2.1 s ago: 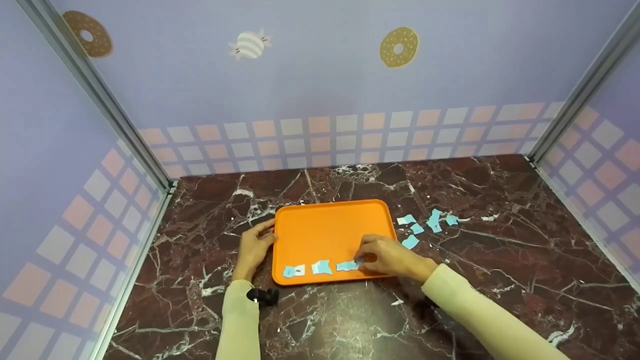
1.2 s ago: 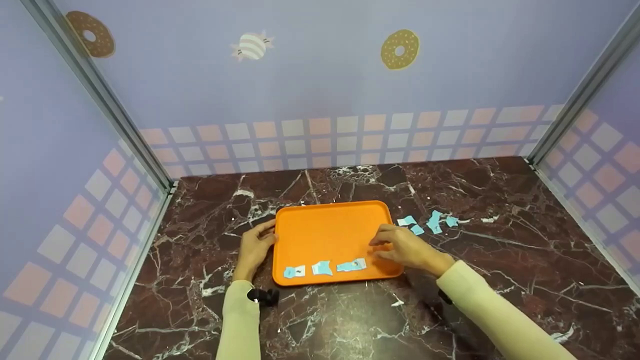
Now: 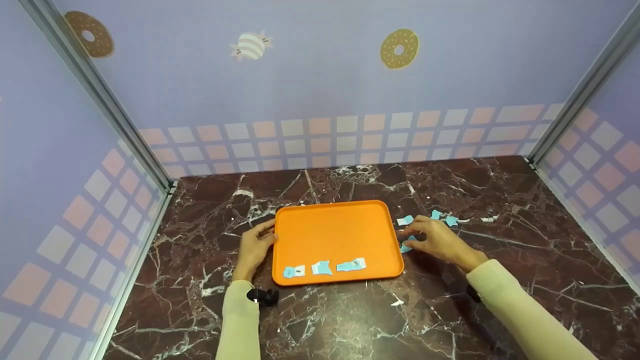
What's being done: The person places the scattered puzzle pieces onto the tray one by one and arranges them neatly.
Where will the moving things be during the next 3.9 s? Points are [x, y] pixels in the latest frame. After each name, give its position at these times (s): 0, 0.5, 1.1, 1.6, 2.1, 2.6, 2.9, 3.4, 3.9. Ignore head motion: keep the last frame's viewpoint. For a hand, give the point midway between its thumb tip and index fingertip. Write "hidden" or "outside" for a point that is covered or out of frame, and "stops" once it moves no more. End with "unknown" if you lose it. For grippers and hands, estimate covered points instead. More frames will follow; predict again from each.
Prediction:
oblong light blue paper piece: [407, 245] [407, 245] [408, 245] [410, 245] [410, 243] [407, 239] [403, 237] [395, 242] [389, 251]
right hand: [398, 235] [405, 239] [408, 240] [414, 243] [416, 242] [411, 239] [407, 238] [400, 242] [392, 249]

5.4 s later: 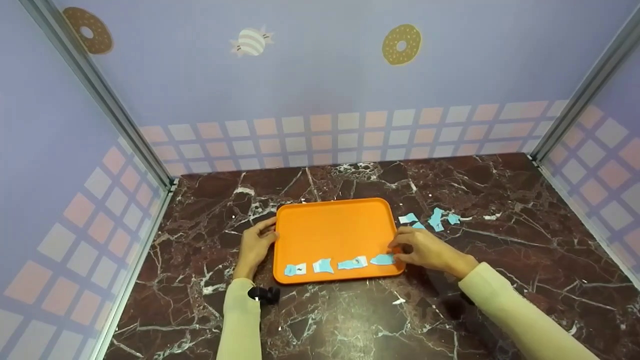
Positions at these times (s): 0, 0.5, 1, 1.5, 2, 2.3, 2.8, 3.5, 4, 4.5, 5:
small square light blue paper piece: [418, 226] [418, 226] [418, 226] [418, 227] [418, 228] [417, 230] [417, 232] [417, 231] [413, 227] [391, 226] [365, 229]
right hand: [386, 248] [399, 231] [411, 223] [416, 222] [414, 224] [414, 225] [416, 228] [417, 228] [411, 224] [389, 223] [364, 226]

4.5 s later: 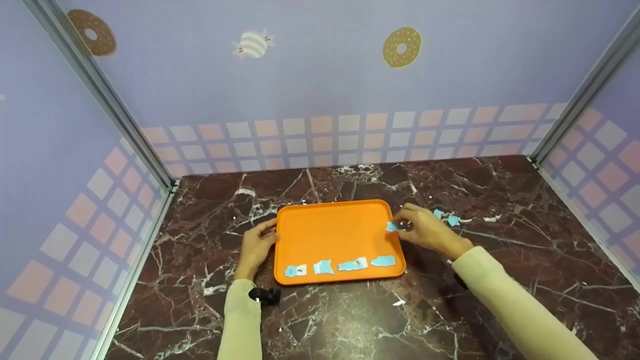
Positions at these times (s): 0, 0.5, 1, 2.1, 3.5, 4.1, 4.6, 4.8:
small square light blue paper piece: [391, 227] [365, 231] [344, 235] [304, 250] [296, 257] stops
right hand: [389, 225] [364, 227] [343, 231] [303, 246] [295, 251] [319, 238] [345, 224] [353, 219]

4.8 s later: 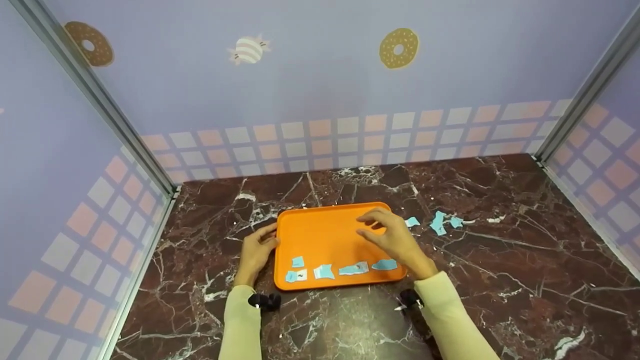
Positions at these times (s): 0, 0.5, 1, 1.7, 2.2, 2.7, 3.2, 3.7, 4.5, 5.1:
blue and white paper piece: [411, 222] [411, 222] [411, 222] [409, 223] [409, 223] [406, 225] [408, 226] [408, 229] [407, 223] [394, 223]
right hand: [352, 223] [372, 217] [393, 212] [408, 215] [408, 216] [407, 223] [408, 225] [412, 228] [410, 223] [396, 223]

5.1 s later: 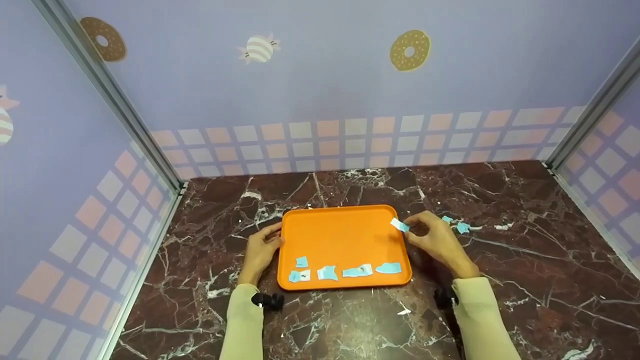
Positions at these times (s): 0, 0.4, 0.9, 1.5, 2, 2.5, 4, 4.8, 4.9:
blue and white paper piece: [400, 226] [387, 228] [362, 233] [340, 242] [329, 252] [323, 254] stops
right hand: [402, 226] [389, 228] [363, 232] [342, 239] [331, 248] [323, 251] [325, 253] [355, 234] [360, 232]

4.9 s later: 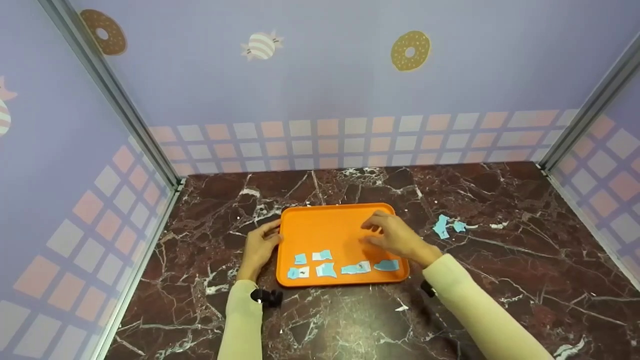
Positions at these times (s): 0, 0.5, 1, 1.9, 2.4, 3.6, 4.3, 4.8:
long jagged light blue paper piece: [441, 226] [441, 226] [440, 226] [439, 225] [439, 224] [434, 227] [420, 223] [401, 224]
right hand: [359, 230] [385, 222] [410, 221] [436, 221] [438, 226] [439, 231] [426, 228] [409, 229]

